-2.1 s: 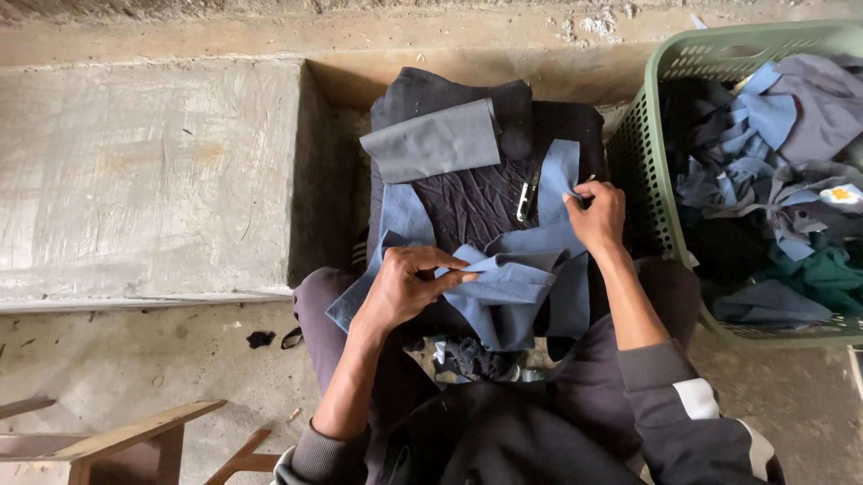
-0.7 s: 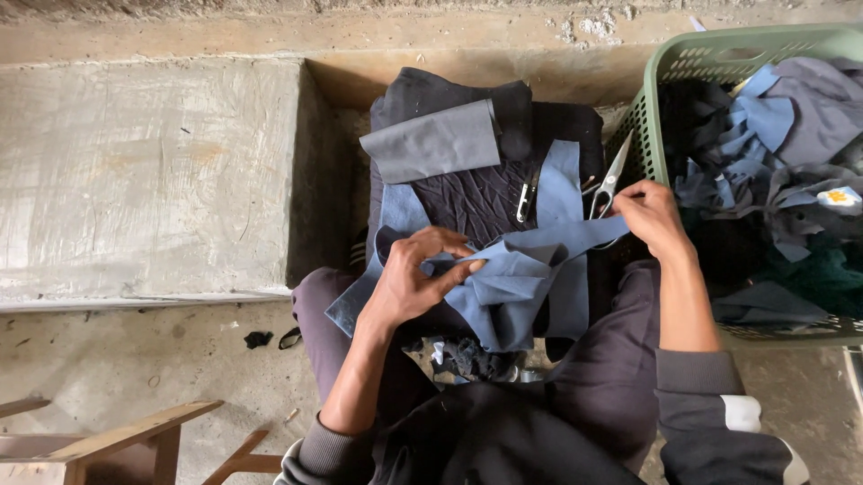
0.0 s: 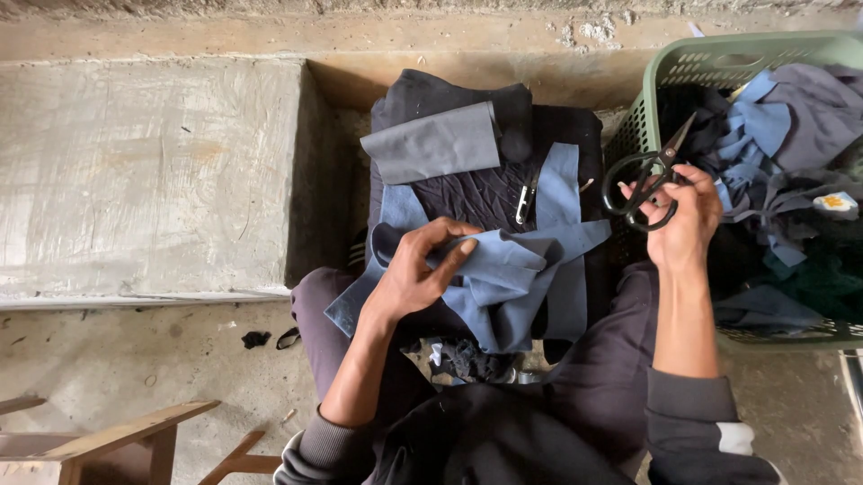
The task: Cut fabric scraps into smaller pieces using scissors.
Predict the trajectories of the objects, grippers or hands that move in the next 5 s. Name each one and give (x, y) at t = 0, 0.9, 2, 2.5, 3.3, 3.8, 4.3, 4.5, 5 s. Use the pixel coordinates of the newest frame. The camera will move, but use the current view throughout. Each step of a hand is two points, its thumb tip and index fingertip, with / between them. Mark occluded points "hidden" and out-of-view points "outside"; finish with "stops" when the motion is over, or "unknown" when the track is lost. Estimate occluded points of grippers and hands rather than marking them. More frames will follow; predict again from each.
black-handled metal scissors: (658, 164) (586, 228) (581, 226) (576, 209) (570, 210) (540, 254) (563, 254) (571, 250) (610, 280)
left hand: (472, 245)/(483, 235) (480, 250)/(473, 237) (492, 261)/(491, 226) (475, 260)/(474, 227) (475, 248)/(471, 254) (476, 276)/(457, 271) (514, 284)/(514, 266) (517, 279)/(515, 262) (477, 283)/(482, 259)
right hand: (668, 189)/(678, 173) (587, 255)/(576, 215) (539, 248)/(555, 222) (530, 233)/(552, 207) (528, 219)/(554, 196) (508, 264)/(523, 235) (523, 275)/(536, 241) (532, 268)/(546, 235) (630, 313)/(561, 278)

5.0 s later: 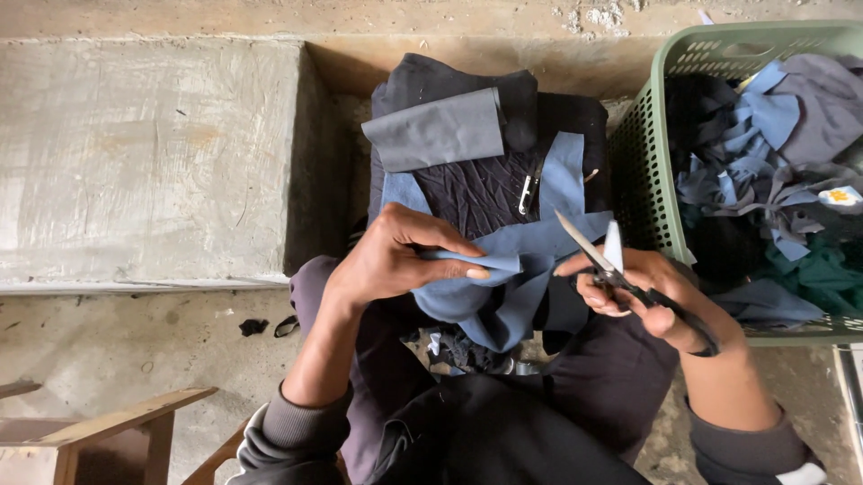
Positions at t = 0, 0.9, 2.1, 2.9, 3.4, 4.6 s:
black-handled metal scissors: (614, 276) (596, 293) (584, 278) (577, 278) stops
large blue fabric scrap with long strips: (483, 283) (477, 292) (479, 292) (485, 295) stops
left hand: (478, 278)/(484, 253) (477, 297)/(491, 270) (490, 289)/(501, 265) (495, 286)/(506, 270) (513, 290)/(520, 271) (507, 289)/(519, 282)
right hand: (635, 311)/(563, 273) (626, 334)/(549, 307) (579, 310)/(537, 296) (570, 295)/(534, 297) (585, 309)/(534, 298) (580, 308)/(544, 303)

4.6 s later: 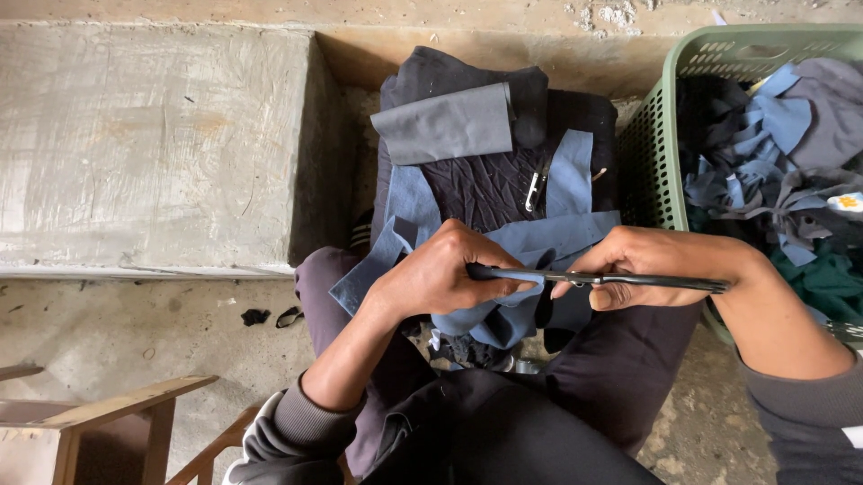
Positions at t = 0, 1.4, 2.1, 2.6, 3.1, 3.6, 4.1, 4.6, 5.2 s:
black-handled metal scissors: (584, 279) (584, 282) (584, 279) (585, 277) (583, 280) (590, 280) (625, 247) (595, 236) (625, 234)
left hand: (519, 286)/(531, 280) (520, 290)/(528, 279) (517, 287)/(529, 278) (514, 283)/(530, 274) (510, 284)/(526, 275) (511, 282)/(525, 272) (509, 277)/(519, 262) (517, 267)/(524, 246) (514, 263)/(511, 248)
right hand: (592, 307)/(553, 301) (578, 324)/(582, 315) (581, 324)/(580, 311) (592, 325)/(574, 306) (572, 320)/(580, 315) (602, 317)/(574, 296) (604, 306)/(582, 256) (530, 260)/(560, 223) (557, 246)/(586, 217)

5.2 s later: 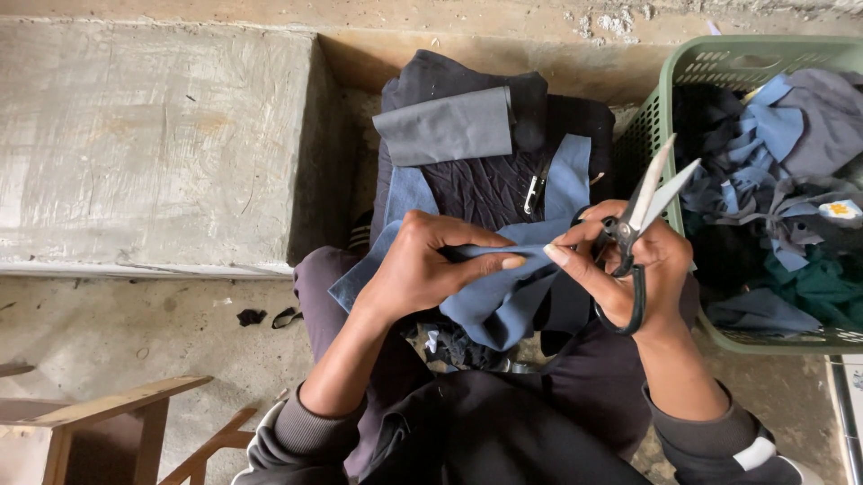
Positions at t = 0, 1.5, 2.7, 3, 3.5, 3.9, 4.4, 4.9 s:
black-handled metal scissors: (626, 236) (613, 236) (677, 146) (698, 169) (656, 198) (639, 221) (670, 260) (614, 274)
large blue fabric scrap with long strips: (496, 283) (495, 283) (534, 261) (557, 281) (545, 299) (537, 300) (500, 266) (496, 263)
left hand: (517, 263)/(515, 247) (494, 274)/(494, 255) (606, 413)/(600, 407) (552, 329)/(537, 330) (542, 293)/(553, 258) (554, 299)/(549, 291) (524, 250)/(479, 265) (508, 242)/(480, 247)
right hand: (558, 247)/(588, 219) (553, 253)/(568, 218) (586, 193)/(617, 141) (616, 235)/(636, 173) (581, 275)/(600, 207) (570, 286)/(576, 224) (576, 271)/(625, 236) (549, 273)/(584, 254)

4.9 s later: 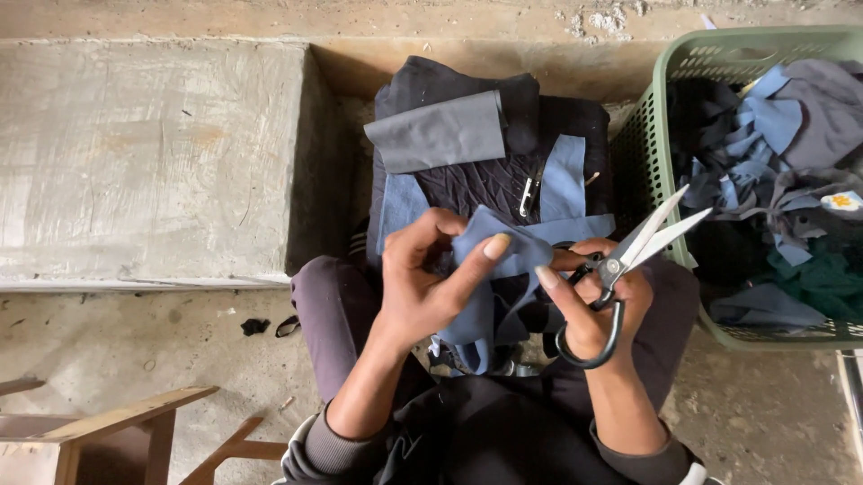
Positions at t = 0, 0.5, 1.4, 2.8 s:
black-handled metal scissors: (612, 269) (624, 293) (607, 294) (588, 315)
large blue fabric scrap with long strips: (492, 263) (478, 280) (489, 296) (480, 299)
left hand: (502, 241)/(474, 247) (502, 291)/(487, 261) (501, 302)/(498, 286) (511, 318)/(507, 288)
right hand: (548, 270)/(582, 251) (550, 308)/(580, 274) (536, 309)/(567, 271) (521, 309)/(549, 280)

